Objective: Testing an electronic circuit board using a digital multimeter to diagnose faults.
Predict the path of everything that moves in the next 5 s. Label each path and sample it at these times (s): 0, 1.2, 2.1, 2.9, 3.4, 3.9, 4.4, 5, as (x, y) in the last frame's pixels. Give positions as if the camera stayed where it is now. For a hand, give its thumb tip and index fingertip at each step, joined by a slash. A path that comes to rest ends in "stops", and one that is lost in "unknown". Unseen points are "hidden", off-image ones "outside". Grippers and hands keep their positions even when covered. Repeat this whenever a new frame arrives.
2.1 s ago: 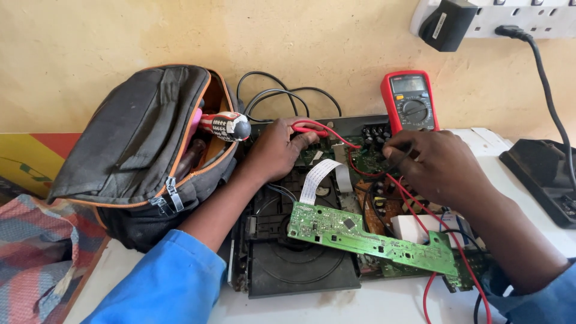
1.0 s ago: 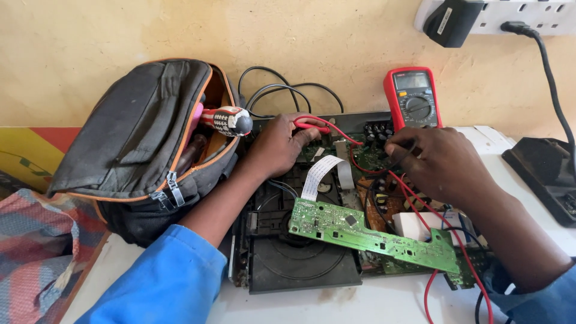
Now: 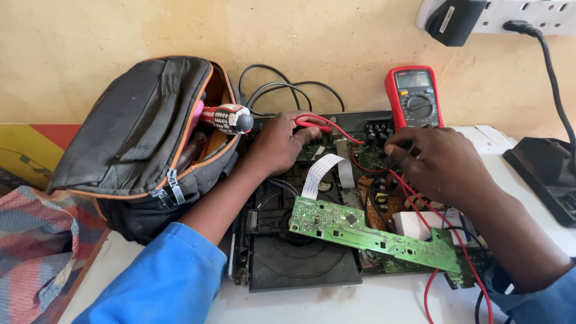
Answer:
black multimeter probe: (409, 148) (383, 150) (380, 153) (388, 145) (469, 79) (465, 89) (438, 96) (430, 92)
left hand: (320, 129)/(326, 126) (322, 129)/(331, 126) (316, 132)/(315, 140) stops
right hand: (391, 148)/(390, 148) (368, 151)/(361, 135) (370, 156)/(360, 146) (372, 140)/(371, 150) (458, 90)/(453, 66) (450, 71)/(435, 78) (409, 118)/(411, 95) (398, 135)/(408, 100)

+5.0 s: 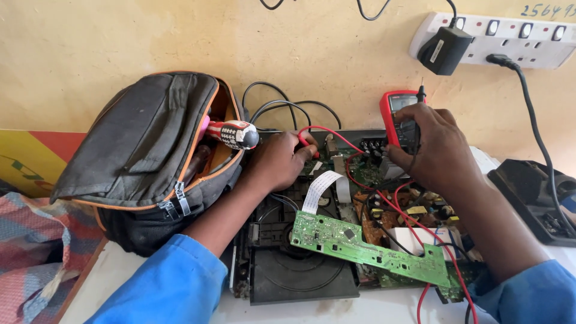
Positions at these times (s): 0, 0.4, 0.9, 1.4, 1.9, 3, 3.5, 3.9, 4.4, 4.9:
black multimeter probe: (420, 115) (420, 116) (447, 116) (413, 141) (383, 157) (379, 158) stops
right hand: (390, 154)/(400, 122) (394, 151)/(401, 123) (428, 104)/(413, 118) (388, 145)/(384, 144) (368, 160)/(366, 156) (365, 157)/(360, 154) stops

